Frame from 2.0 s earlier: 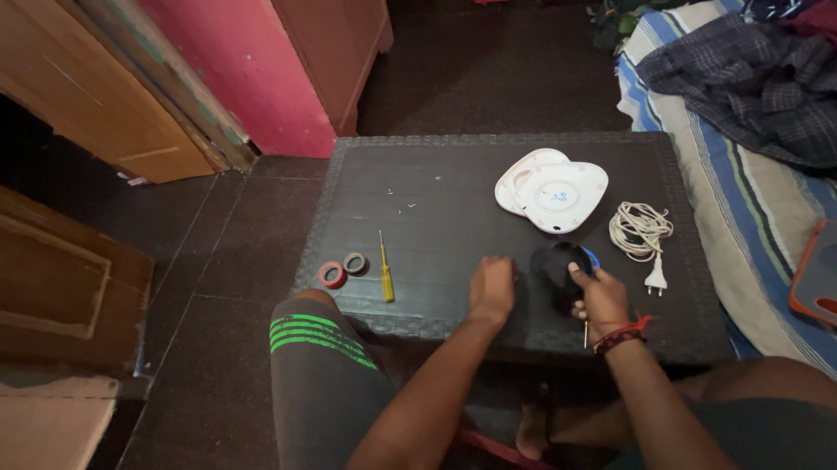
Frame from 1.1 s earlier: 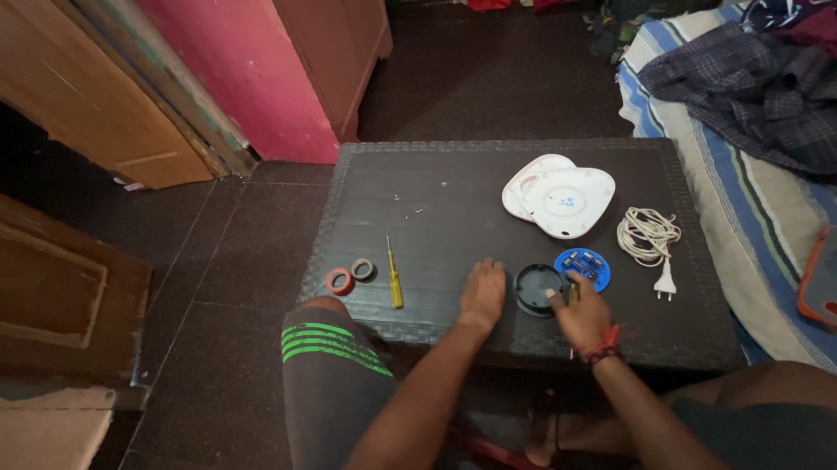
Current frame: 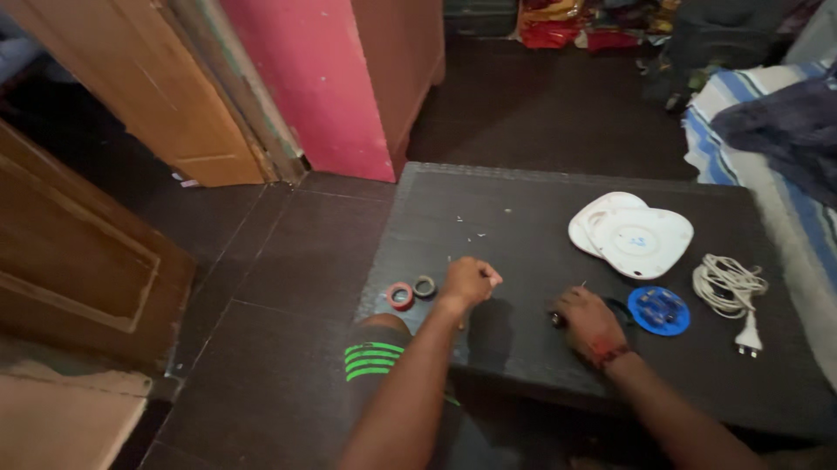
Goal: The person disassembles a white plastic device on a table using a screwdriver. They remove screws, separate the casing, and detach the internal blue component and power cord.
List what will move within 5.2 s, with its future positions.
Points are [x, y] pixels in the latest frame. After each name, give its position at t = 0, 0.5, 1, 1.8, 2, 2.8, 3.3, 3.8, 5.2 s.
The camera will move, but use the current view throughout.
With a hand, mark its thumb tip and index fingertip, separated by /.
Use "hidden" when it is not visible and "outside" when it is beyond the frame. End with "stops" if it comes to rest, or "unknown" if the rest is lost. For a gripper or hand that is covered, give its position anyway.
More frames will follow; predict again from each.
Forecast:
small yellow screwdriver: [581, 289] [569, 295] [569, 295] [569, 295] [569, 295] [569, 295] hidden hidden [551, 306]
left hand: [495, 279]/[497, 277] [493, 271]/[499, 267] [441, 254]/[444, 243] [453, 287]/[448, 286] [451, 289]/[447, 286] [450, 322]/[450, 297] [471, 310]/[456, 285] [502, 372]/[495, 320] [575, 379]/[578, 336]
right hand: [570, 321]/[552, 310] [500, 278]/[487, 269] [488, 245]/[490, 228] [454, 229]/[480, 207] [446, 214]/[470, 191] [459, 252]/[474, 224] [551, 333]/[572, 307] [557, 351]/[556, 302] [650, 357]/[669, 306]

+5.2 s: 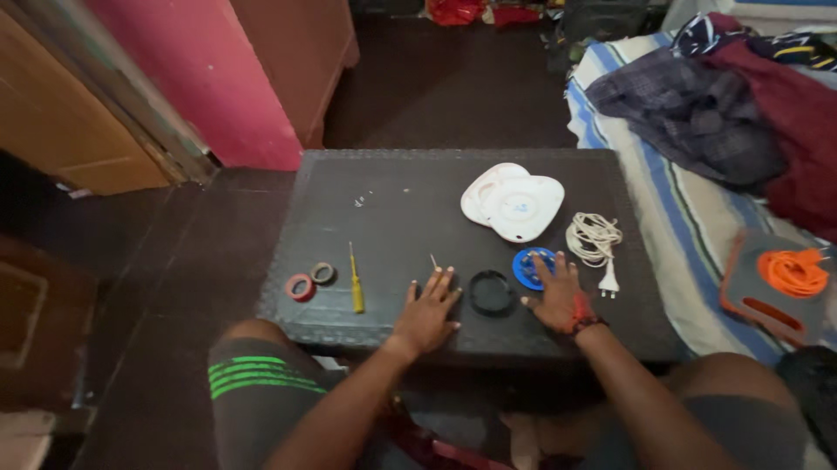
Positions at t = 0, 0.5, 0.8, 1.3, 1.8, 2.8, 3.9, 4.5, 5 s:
black round plastic cover: [492, 292] [492, 292] [492, 292] [492, 292] [471, 296] [439, 272] stops
small yellow screwdriver: [435, 265] [398, 259] [363, 262] [350, 250] [355, 268] stops
blue round socket plate: [534, 268] [515, 269] [500, 270] [510, 276] [513, 276] [488, 278] stops
white coiled power cord: [594, 242] [594, 242] [594, 242] [594, 242] [594, 242] [600, 238] [554, 267] [550, 267] [521, 283]
left hand: [456, 328]/[458, 288] [431, 303]/[416, 271] [398, 294]/[379, 275] [360, 281]/[359, 262] [466, 332]/[465, 279] [440, 305]/[423, 259] [447, 318]/[456, 273] [474, 314]/[476, 272] [527, 321]/[503, 253]
right hand: [525, 300]/[538, 253] [504, 309]/[507, 264] [491, 309]/[495, 268] [506, 309]/[510, 277] [514, 298]/[523, 274] [581, 271]/[620, 231] [581, 269]/[588, 255] [561, 297]/[564, 269] [538, 277]/[524, 282]

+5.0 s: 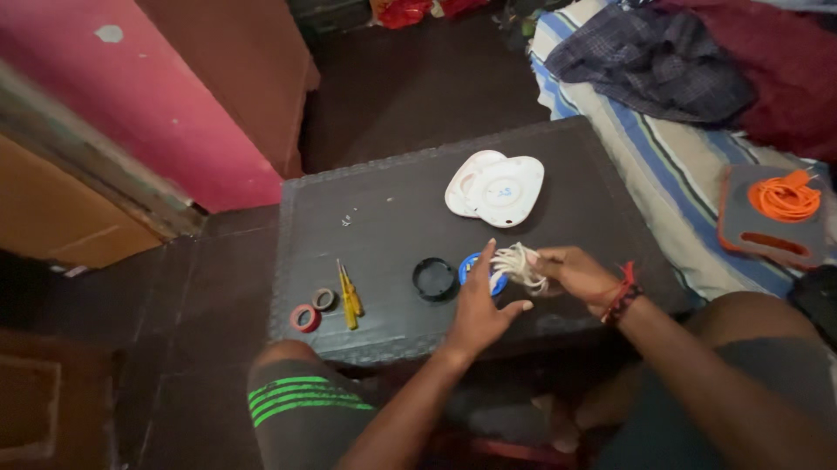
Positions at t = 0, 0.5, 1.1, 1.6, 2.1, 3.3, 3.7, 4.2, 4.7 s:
white coiled power cord: [519, 268] [486, 274] [494, 272] [488, 282] [483, 281] [485, 280] [476, 274] [471, 271] [465, 278]
left hand: [530, 306]/[491, 244] [493, 274]/[481, 257] [494, 277]/[488, 259] [481, 274]/[467, 253] [476, 272]/[467, 254] [477, 274]/[466, 266] [478, 274]/[464, 260] [459, 278]/[463, 259] [450, 271]/[455, 260]
right hand: [533, 260]/[521, 267] [524, 263]/[507, 266] [523, 260]/[509, 263] [528, 284]/[507, 273] [500, 276]/[503, 267] [524, 259]/[520, 230] [486, 269]/[492, 249] [535, 246]/[523, 250] [571, 216]/[560, 215]

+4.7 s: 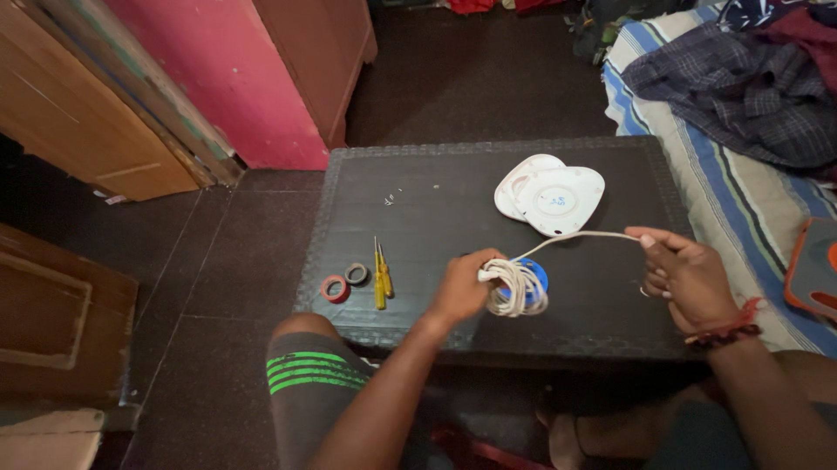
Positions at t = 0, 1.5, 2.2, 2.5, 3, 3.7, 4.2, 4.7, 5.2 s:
white coiled power cord: [515, 287] [520, 301] [432, 251] [499, 271] [551, 298] [547, 276] [535, 282] [558, 299] [733, 239]
left hand: [497, 276]/[505, 266] [506, 291]/[516, 278] [431, 251]/[432, 238] [497, 272]/[507, 249] [535, 292]/[550, 267] [516, 272]/[539, 250] [511, 265]/[524, 256] [542, 298]/[553, 275] [519, 298]/[519, 292]
right hand: [640, 243]/[625, 239] [576, 264]/[568, 270] [771, 230]/[763, 220] [629, 253]/[619, 234] [565, 275]/[550, 269] [593, 284]/[583, 242] [632, 250]/[624, 241] [546, 326]/[538, 287] [772, 223]/[738, 214]

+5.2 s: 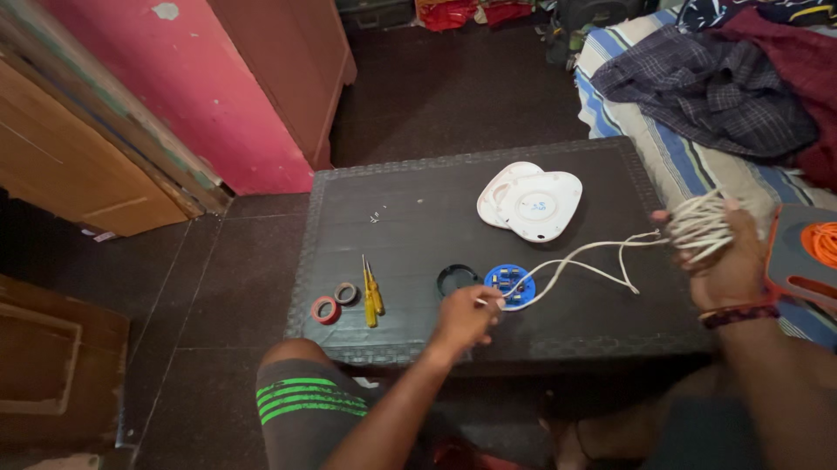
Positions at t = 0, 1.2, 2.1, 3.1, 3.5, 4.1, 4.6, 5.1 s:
white coiled power cord: [697, 228] [671, 268] [633, 280] [611, 290] [588, 259] [585, 246] stops
left hand: [501, 302]/[501, 295] [579, 302]/[573, 289] [564, 355]/[572, 325] [535, 407]/[533, 400] [500, 356]/[492, 352] [495, 294]/[486, 278] [503, 304]/[505, 303] [511, 319]/[511, 314]
right hand: [731, 210]/[700, 204] [649, 264]/[682, 272] [600, 272]/[626, 233] [677, 245]/[650, 253] [595, 264]/[580, 266] [536, 278]/[538, 293] [519, 306]/[518, 309] [521, 327]/[515, 322]

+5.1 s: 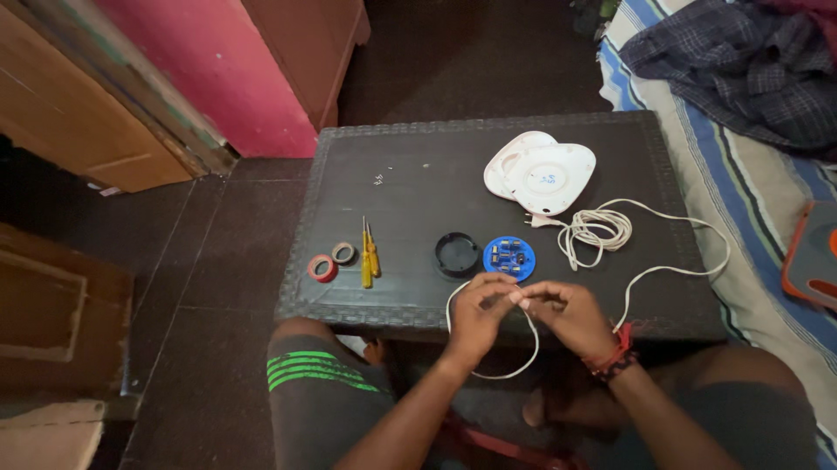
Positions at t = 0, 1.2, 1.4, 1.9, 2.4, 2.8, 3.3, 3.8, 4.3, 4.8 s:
left hand: [517, 296]/[516, 291] [528, 296]/[530, 284] [515, 288]/[512, 285] [514, 281]/[510, 301] [522, 282]/[513, 305] [508, 278]/[504, 304] [508, 282]/[502, 270] [522, 293]/[519, 289] [519, 291]/[516, 307] [516, 292]/[515, 315]
right hand: [526, 305]/[520, 299] [536, 298]/[535, 298] [538, 294]/[534, 295] [535, 299]/[535, 297] [538, 296]/[534, 293] [536, 301]/[527, 294] [547, 296]/[540, 291] [540, 300]/[535, 296] stops

